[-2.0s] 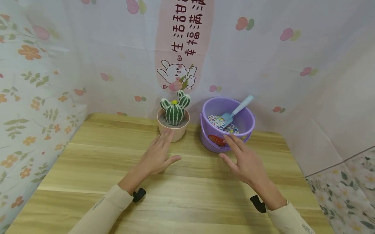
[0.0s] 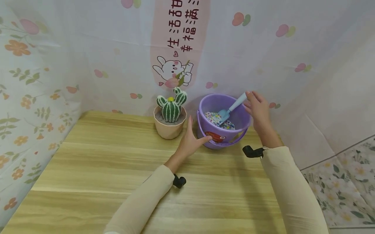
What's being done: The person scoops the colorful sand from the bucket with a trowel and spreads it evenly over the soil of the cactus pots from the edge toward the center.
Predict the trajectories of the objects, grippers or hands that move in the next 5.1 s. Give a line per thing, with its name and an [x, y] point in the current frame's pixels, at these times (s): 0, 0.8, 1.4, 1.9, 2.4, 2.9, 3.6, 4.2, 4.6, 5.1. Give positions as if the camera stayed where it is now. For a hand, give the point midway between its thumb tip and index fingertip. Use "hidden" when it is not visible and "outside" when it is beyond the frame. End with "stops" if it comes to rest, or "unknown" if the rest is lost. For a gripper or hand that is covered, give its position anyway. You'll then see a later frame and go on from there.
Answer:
left hand: [202, 125] [205, 122] [209, 121] stops
right hand: [253, 90] [257, 91] [248, 90] [245, 91] [244, 92] [244, 94] [235, 94] [239, 95] stops

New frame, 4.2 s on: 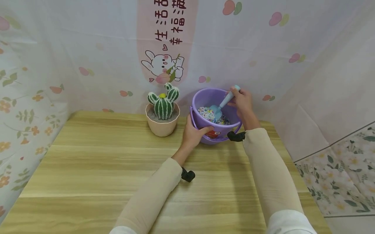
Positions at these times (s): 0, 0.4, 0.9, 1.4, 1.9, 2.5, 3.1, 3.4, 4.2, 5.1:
light blue plastic trowel: [223, 103] [223, 104] [222, 104] [222, 105] [223, 104] [223, 104] [223, 100] [227, 100] [231, 99] [235, 99]
right hand: [233, 88] [233, 89] [233, 90] [233, 89] [234, 88] [236, 88] [244, 86] [251, 86] [260, 91] [259, 92]

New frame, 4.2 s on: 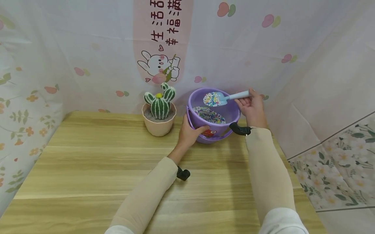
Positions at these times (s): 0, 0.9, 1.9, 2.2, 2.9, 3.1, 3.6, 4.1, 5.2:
light blue plastic trowel: [227, 98] [230, 99] [232, 102] [231, 102] [230, 103] [228, 103] [224, 103] [219, 105] [212, 112]
left hand: [200, 117] [196, 119] [180, 118] [169, 116] [160, 114] stops
right hand: [255, 91] [253, 91] [256, 95] [255, 96] [256, 97] [254, 96] [252, 95] [247, 96] [239, 102]

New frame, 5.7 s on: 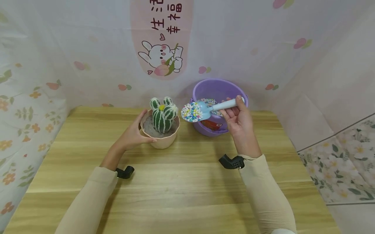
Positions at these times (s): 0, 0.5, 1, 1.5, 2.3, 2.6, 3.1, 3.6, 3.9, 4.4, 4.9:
light blue plastic trowel: [212, 109] [208, 112] [205, 116] [204, 118] [202, 122] [202, 121] [201, 121] [201, 121] [201, 120] stops
cactus in a peach pot: [161, 125] [160, 131] [161, 134] stops
left hand: [153, 124] [151, 129] [152, 132] [153, 134] [153, 135] [152, 135] [154, 136] [154, 134] stops
right hand: [240, 96] [235, 99] [233, 102] [231, 103] [226, 107] [225, 107] [225, 106] [226, 106] [226, 105] [223, 103] [222, 102]

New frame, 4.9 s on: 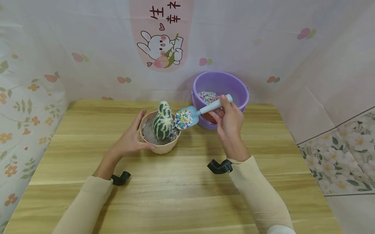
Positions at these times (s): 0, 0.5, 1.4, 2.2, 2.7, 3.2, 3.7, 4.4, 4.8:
light blue plastic trowel: [200, 112] [200, 111] [200, 109] [200, 108] [200, 107] [199, 106] stops
right hand: [223, 95] [223, 93] [224, 91] [224, 91] [223, 90] [221, 89] [221, 88] [221, 87] [219, 86]

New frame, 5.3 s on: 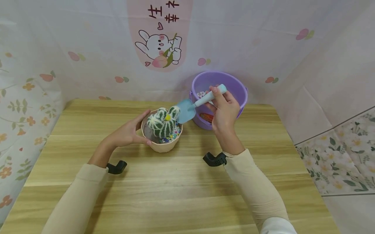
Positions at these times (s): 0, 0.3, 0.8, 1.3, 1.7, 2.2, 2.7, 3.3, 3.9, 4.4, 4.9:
light blue plastic trowel: [197, 103] [197, 103] [201, 102] [204, 99] [209, 93] [220, 87] [232, 81] [229, 81] [226, 84] [222, 87] [220, 89]
right hand: [217, 86] [217, 85] [221, 84] [226, 80] [233, 75] [248, 72] [262, 66] [252, 65] [244, 67] [237, 70] [233, 73]

